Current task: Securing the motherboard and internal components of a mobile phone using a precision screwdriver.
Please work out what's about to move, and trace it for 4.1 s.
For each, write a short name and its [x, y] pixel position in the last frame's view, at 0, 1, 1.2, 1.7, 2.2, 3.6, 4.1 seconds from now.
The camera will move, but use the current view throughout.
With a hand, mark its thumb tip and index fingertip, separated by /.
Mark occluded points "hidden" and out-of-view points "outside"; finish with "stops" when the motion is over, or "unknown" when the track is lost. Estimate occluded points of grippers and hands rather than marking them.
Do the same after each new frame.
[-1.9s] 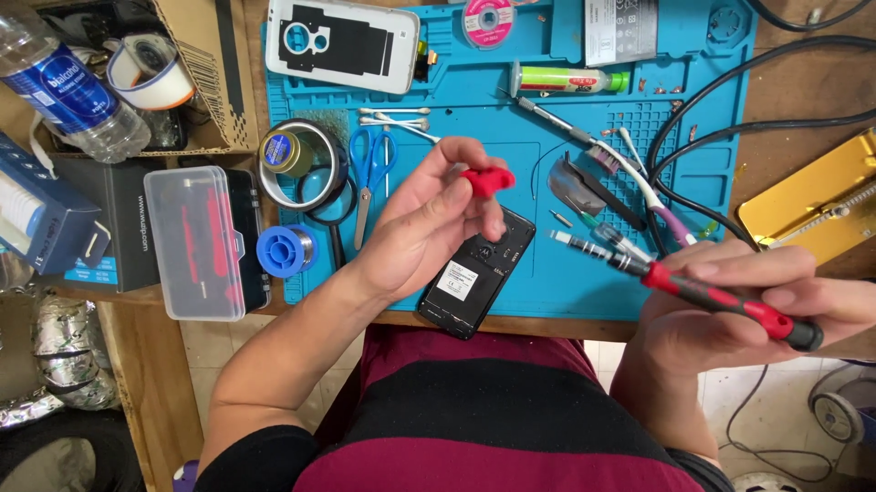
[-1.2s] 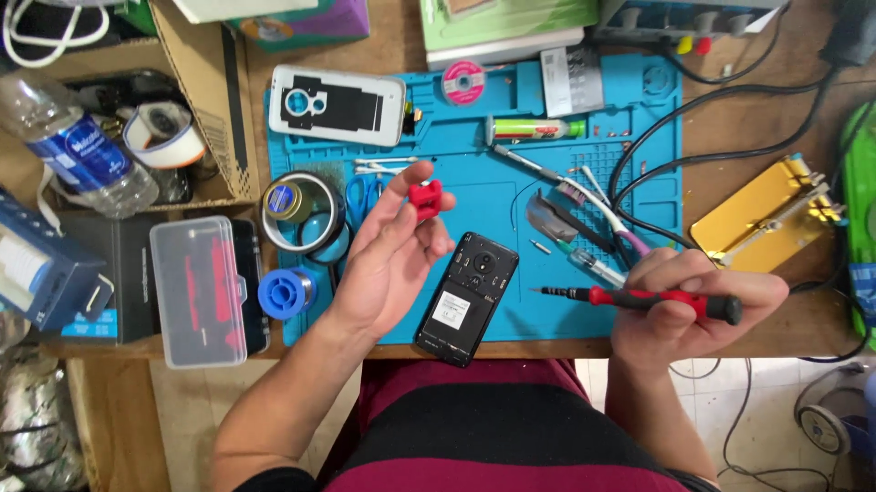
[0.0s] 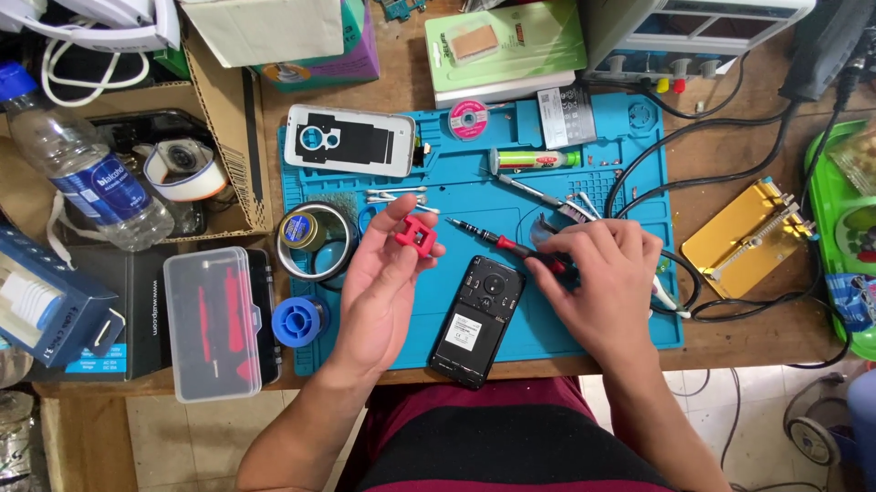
red and black precision screwdriver: [524, 253] [605, 233] [602, 234] [557, 257] [553, 289] [682, 262] [666, 235]
small red magnetizer block: [416, 235] [449, 246] [441, 251] stops
small metal screwdriver bit: [452, 221] [590, 164] [588, 165] [497, 218] [461, 261] [453, 192] [453, 192]
left hand: [409, 250]/[410, 204] [453, 255]/[444, 240] [442, 261]/[433, 252] [468, 271]/[450, 227] [450, 253]/[446, 254] [442, 202]/[459, 184] [480, 387]/[495, 339]
right hand: [532, 256]/[544, 249] [616, 260]/[610, 247] [611, 258]/[607, 250] [571, 276]/[573, 261] [564, 299]/[565, 284] [690, 284]/[680, 266] [656, 267]/[681, 245]

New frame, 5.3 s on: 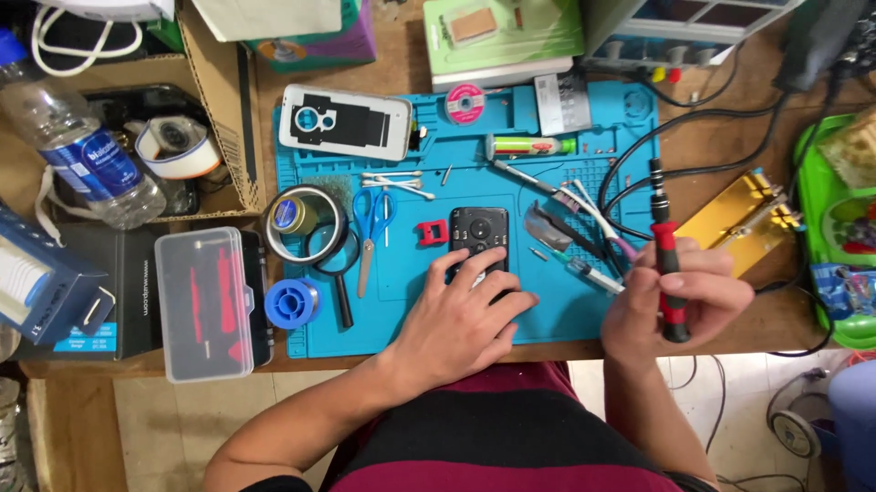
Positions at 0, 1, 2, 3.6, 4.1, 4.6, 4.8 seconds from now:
red and black precision screwdriver: [667, 251] [715, 250] [667, 241] [653, 230] [668, 242] [650, 256] [647, 253]
left hand: [516, 320]/[529, 302] [523, 332]/[538, 227] [506, 353]/[507, 253] [502, 353]/[511, 282] [408, 113]/[387, 88] [413, 36]/[420, 45] [421, 46]/[425, 59]
right hand: [649, 273]/[679, 286] [699, 306]/[702, 279] [662, 291]/[666, 268] [620, 276]/[649, 257] [649, 281]/[665, 269] [637, 290]/[641, 282] [636, 286]/[641, 281]

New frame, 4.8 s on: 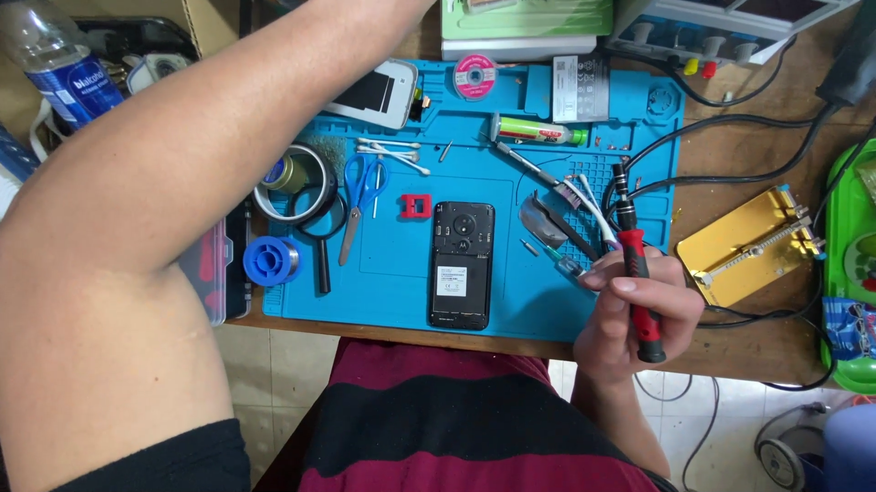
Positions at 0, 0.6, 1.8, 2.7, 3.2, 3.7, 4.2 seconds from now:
red and black precision screwdriver: [635, 260] [641, 254] [626, 253] [675, 282] [470, 270] [354, 242] [384, 254]
left hand: [430, 3]/[433, 18] [417, 56]/[410, 77] [385, 175]/[386, 157] [396, 333]/[415, 315] [419, 291]/[440, 258] [340, 240]/[378, 235] [379, 259]/[399, 244]
right hand: [617, 293]/[624, 289] [626, 289]/[635, 285] [616, 279]/[628, 285] [615, 343]/[652, 301] [432, 333]/[429, 314] [503, 281]/[504, 268] [520, 237]/[541, 251]

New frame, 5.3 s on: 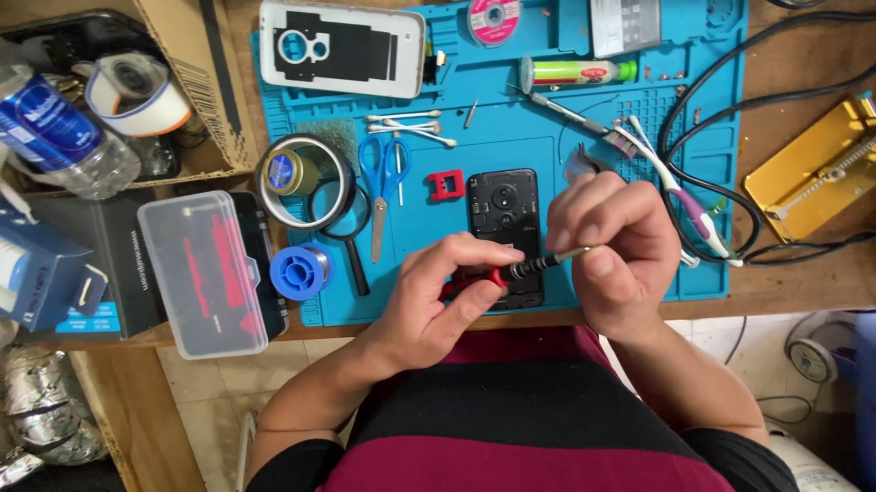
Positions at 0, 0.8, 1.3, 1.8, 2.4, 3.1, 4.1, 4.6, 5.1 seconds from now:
red and black precision screwdriver: [490, 277] [511, 220] [664, 186] [642, 231] [615, 251] [617, 252] [640, 243] [648, 245] [644, 253]
small red magnetizer block: [446, 186] [444, 186] [443, 187] [455, 209] [469, 220] [470, 219] [448, 192] stops
small metal screwdriver bit: [575, 251] [397, 188] [601, 87] [526, 160] [483, 225] [485, 238] [502, 252] [511, 251] [509, 254]
left hand: [495, 288]/[511, 257] [469, 244]/[445, 167] [442, 197]/[448, 148] [455, 213]/[429, 161] [467, 224]/[445, 173] [460, 222]/[450, 173] [483, 245]/[476, 238] [482, 241]/[477, 243] [480, 245]/[486, 246]
right hand: [590, 249]/[589, 239] [554, 261]/[552, 230] [679, 256]/[691, 185] [688, 280]/[693, 233] [659, 281]/[659, 236] [673, 268]/[662, 232] [696, 251]/[673, 223] [709, 258]/[684, 227] [710, 266]/[683, 235]

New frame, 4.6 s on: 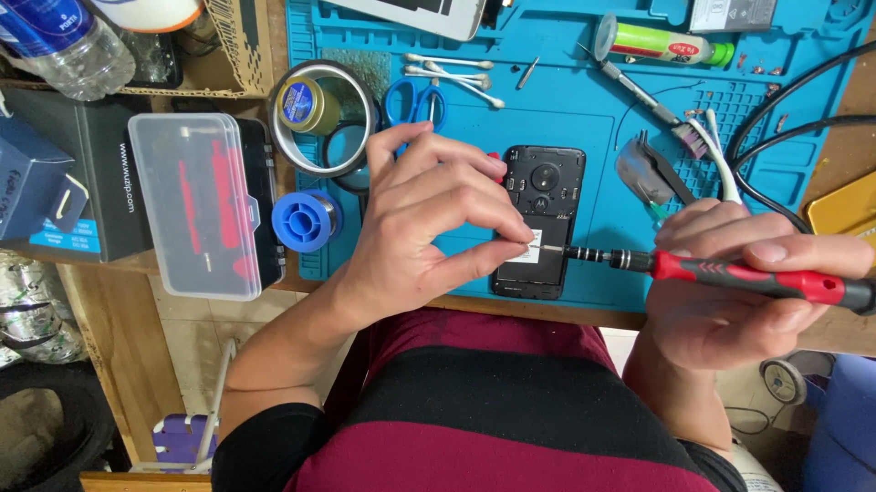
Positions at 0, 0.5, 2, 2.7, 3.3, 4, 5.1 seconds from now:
red and black precision screwdriver: [714, 272] [708, 281] [707, 294] [683, 302] [672, 298] [747, 280] [654, 296]
small metal screwdriver bit: [550, 247] [548, 251] [545, 246] [528, 259] [527, 263] [603, 193] [539, 188]
left hand: [528, 235]/[520, 235] [527, 240]/[529, 239] [537, 234]/[522, 232] [520, 245]/[501, 253] [514, 256]/[502, 265] [517, 248]/[508, 213] [602, 263]/[621, 236]
right hand: [792, 305]/[761, 259] [789, 315]/[760, 270] [784, 339]/[764, 277] [708, 314]/[693, 291] [715, 297]/[668, 303] [815, 327]/[750, 277] [654, 349]/[718, 317]

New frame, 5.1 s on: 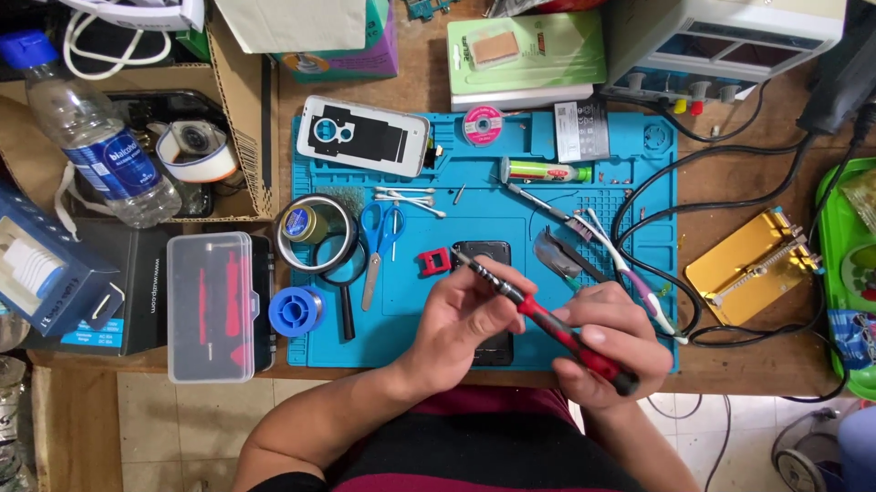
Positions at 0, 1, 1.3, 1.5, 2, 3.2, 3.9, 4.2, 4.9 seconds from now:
red and black precision screwdriver: [550, 324] [611, 304] [634, 282] [700, 296] [675, 301] [610, 316] [590, 312] [584, 307] [576, 309]
small metal screwdriver bit: [461, 257] [515, 253] [535, 233] [604, 238] [574, 242] [523, 300] [517, 304] [514, 302] [511, 299]
left hand: [509, 302]/[527, 288] [547, 385]/[568, 330] [485, 376]/[503, 303] [491, 369]/[501, 300] [496, 319]/[490, 270] [484, 338]/[497, 310] [489, 335]/[502, 312] stops
right hand: [560, 365]/[591, 331] [646, 330]/[678, 337] [669, 314]/[715, 314] [723, 325]/[732, 326] [712, 350]/[708, 318] [639, 341]/[689, 325] [613, 322]/[664, 310] [604, 315]/[649, 301] [584, 321]/[635, 307]

